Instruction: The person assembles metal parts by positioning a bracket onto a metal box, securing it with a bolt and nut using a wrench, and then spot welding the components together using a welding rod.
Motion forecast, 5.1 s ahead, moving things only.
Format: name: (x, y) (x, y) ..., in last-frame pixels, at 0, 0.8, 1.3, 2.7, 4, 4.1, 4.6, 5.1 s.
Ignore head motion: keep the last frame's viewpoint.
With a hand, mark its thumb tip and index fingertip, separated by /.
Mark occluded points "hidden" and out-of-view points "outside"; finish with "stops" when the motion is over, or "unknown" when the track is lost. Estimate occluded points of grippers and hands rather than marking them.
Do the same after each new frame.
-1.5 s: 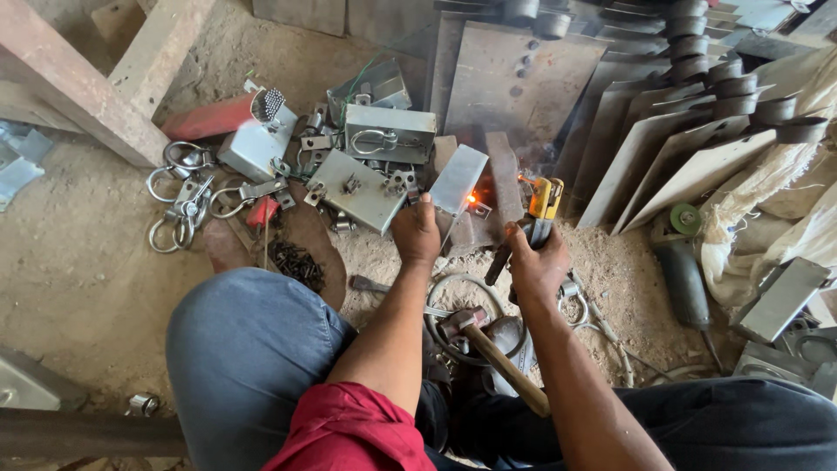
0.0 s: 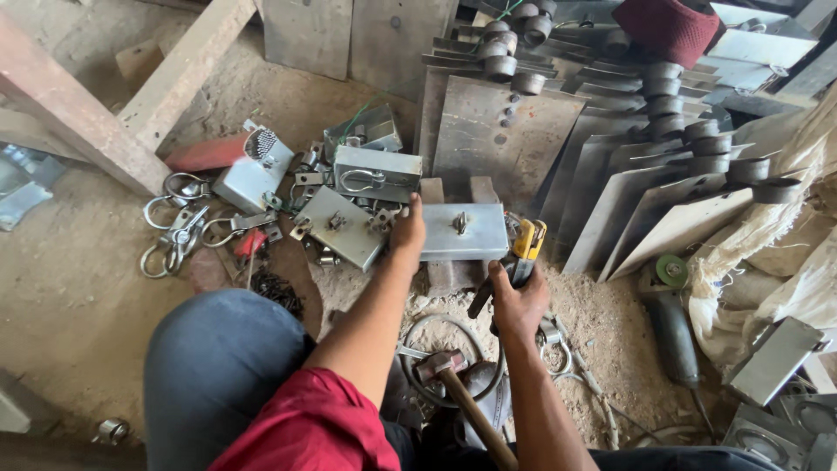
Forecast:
yellow and black electrode holder with welding rod: (524, 259) (478, 257) (482, 260) (484, 265) (496, 259) (499, 258) (508, 243) (547, 216)
left hand: (414, 192)/(413, 206) (489, 303)/(459, 289) (484, 303)/(448, 272) (490, 315)/(452, 284) (493, 306)/(472, 279) (496, 304)/(468, 278) (489, 286)/(474, 270) (502, 267)/(512, 244)
right hand: (494, 266)/(506, 270) (452, 272)/(483, 272) (455, 279)/(468, 283) (455, 279)/(471, 279) (467, 270)/(487, 271) (472, 268)/(490, 272) (502, 244)/(500, 253) (550, 218)/(543, 224)

